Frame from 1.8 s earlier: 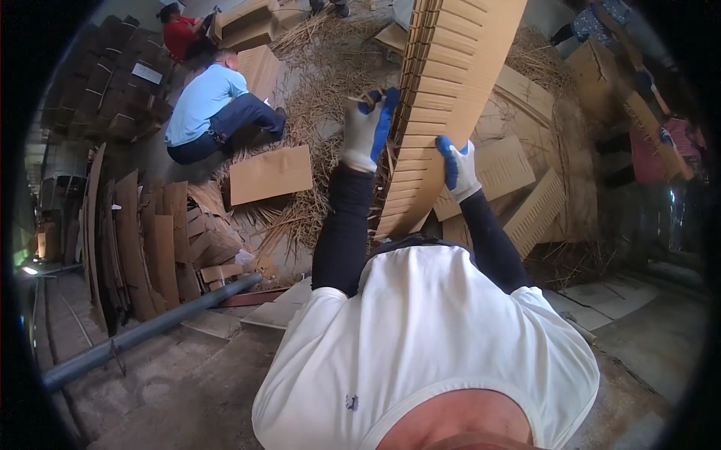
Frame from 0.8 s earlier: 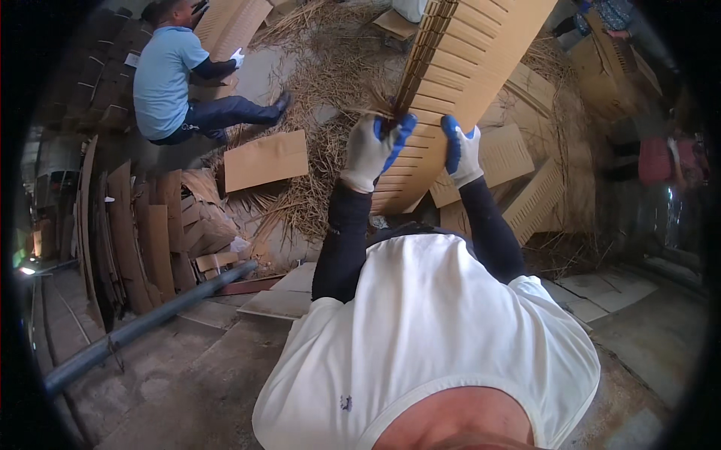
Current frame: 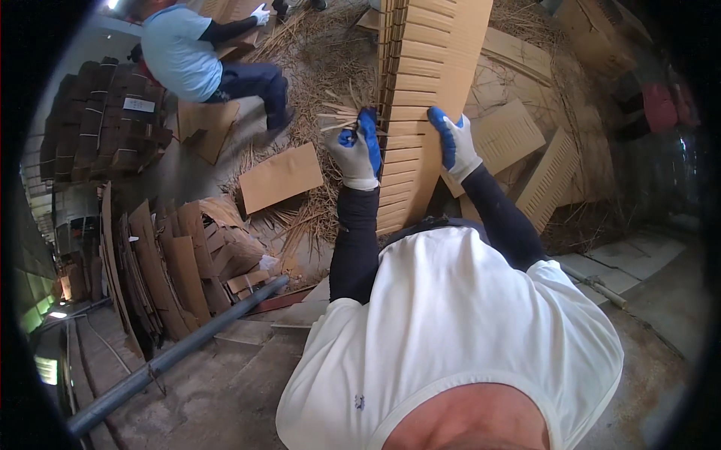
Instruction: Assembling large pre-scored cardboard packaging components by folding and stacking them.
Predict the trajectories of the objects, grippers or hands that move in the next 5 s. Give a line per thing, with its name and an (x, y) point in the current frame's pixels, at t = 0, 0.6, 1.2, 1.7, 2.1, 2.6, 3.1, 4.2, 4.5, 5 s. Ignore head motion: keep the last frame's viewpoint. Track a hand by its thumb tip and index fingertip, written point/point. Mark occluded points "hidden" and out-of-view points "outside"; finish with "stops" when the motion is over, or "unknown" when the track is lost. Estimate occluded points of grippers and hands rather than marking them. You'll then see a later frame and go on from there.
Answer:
stack of slotted cardboard sheets: (428, 81) (440, 80) (438, 78) (439, 75) (433, 79) (445, 74) (441, 77) (451, 76) (451, 79) (437, 83)
left hand: (362, 118)/(359, 121) (280, 133)/(285, 127) (376, 105)/(372, 95) (342, 121)/(344, 116) (378, 129)/(372, 122) (349, 145)/(360, 136) (375, 142)/(371, 139) (309, 120)/(318, 117) (405, 156)/(390, 139) (371, 148)/(371, 148)
right hand: (432, 109)/(428, 100) (438, 106)/(436, 99) (442, 107)/(437, 100) (439, 107)/(440, 96) (435, 106)/(435, 97) (452, 97)/(445, 89) (446, 99)/(441, 91) (457, 101)/(454, 92) (455, 98)/(450, 91) (441, 103)/(438, 95)

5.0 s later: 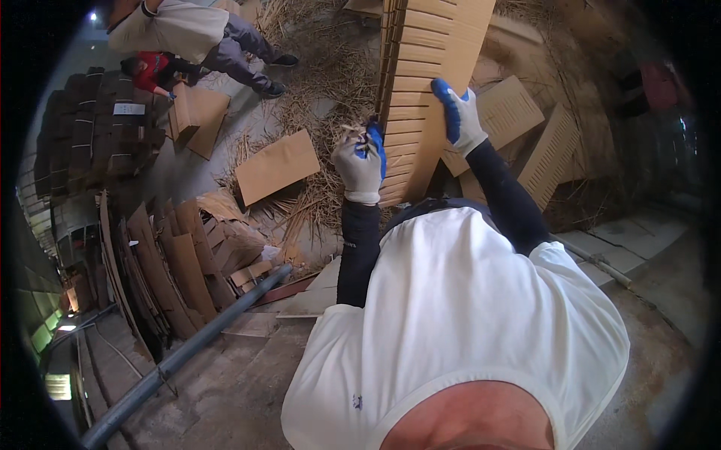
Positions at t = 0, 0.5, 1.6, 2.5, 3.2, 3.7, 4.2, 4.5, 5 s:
stack of slotted cardboard sheets: (430, 61) (419, 61) (435, 56) (430, 66) (426, 67) (433, 67) (433, 69) (445, 66) (436, 63)
left hand: (364, 131)/(364, 131) (311, 136)/(320, 132) (295, 143)/(302, 134) (335, 144)/(338, 146) (365, 144)/(358, 134) (291, 151)/(306, 144) (362, 150)/(362, 146) (309, 151)/(318, 149) (393, 155)/(363, 133)
right hand: (435, 81)/(432, 73) (426, 82)/(423, 74) (444, 76)/(435, 71) (439, 79)/(430, 73) (437, 80)/(424, 74) (443, 78)/(431, 72) (443, 81)/(432, 75) (459, 75)/(442, 68) (448, 69)/(439, 64)

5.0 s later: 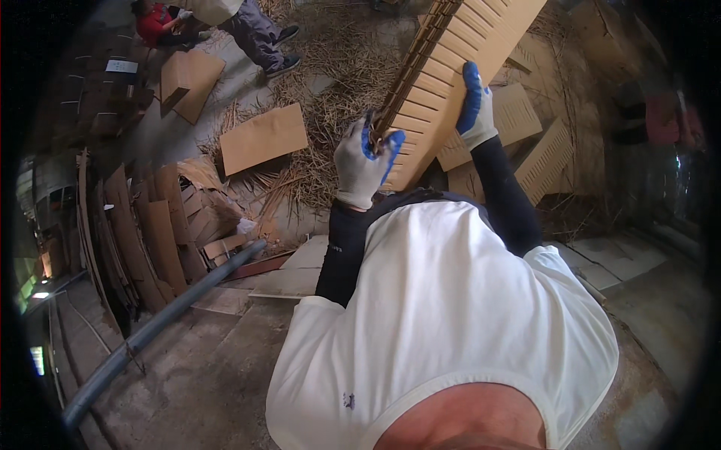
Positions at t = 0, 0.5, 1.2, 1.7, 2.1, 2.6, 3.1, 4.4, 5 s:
stack of slotted cardboard sheets: (458, 56) (462, 55) (469, 53) (464, 56) (466, 58) (470, 62) (473, 62) stops
left hand: (399, 140)/(370, 113) (367, 132)/(365, 124) (280, 131)/(285, 125) (377, 135)/(362, 120) (360, 128)/(356, 124) (291, 141)/(311, 131) (365, 142)/(364, 140) (356, 156)/(355, 149) (357, 144)/(355, 147)
right hand: (469, 65)/(459, 58) (473, 65)/(460, 57) (487, 63)/(466, 53) (485, 60)/(465, 49) (485, 63)/(467, 55) (494, 65)/(472, 53) (494, 66)/(472, 54) stops

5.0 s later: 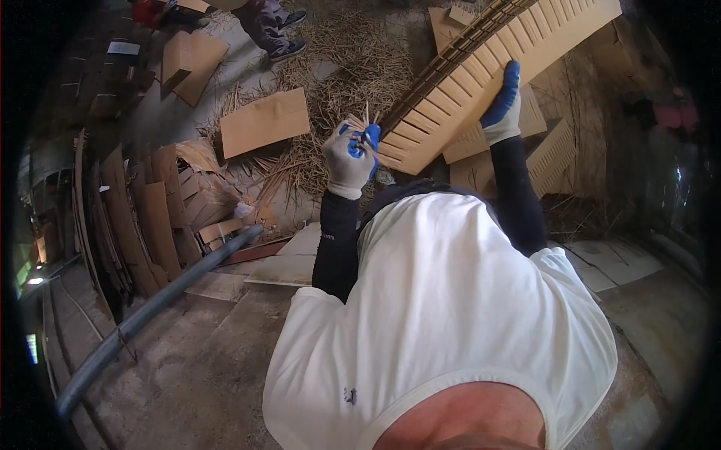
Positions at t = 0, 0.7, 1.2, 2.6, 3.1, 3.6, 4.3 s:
stack of slotted cardboard sheets: (493, 58) (498, 59) (508, 61) (514, 100) (524, 83) (584, 89) (598, 60)
left hand: (369, 129)/(366, 132) (333, 118)/(348, 115) (367, 134)/(365, 123) (293, 145)/(278, 129) (384, 116)/(401, 105) (436, 125)/(440, 123) (433, 61)/(430, 60)
right hand: (515, 66)/(493, 52) (522, 66)/(503, 51) (541, 70)/(521, 48) (555, 100)/(535, 74) (560, 95)/(537, 65) (581, 127)/(574, 108) (564, 134)/(581, 132)

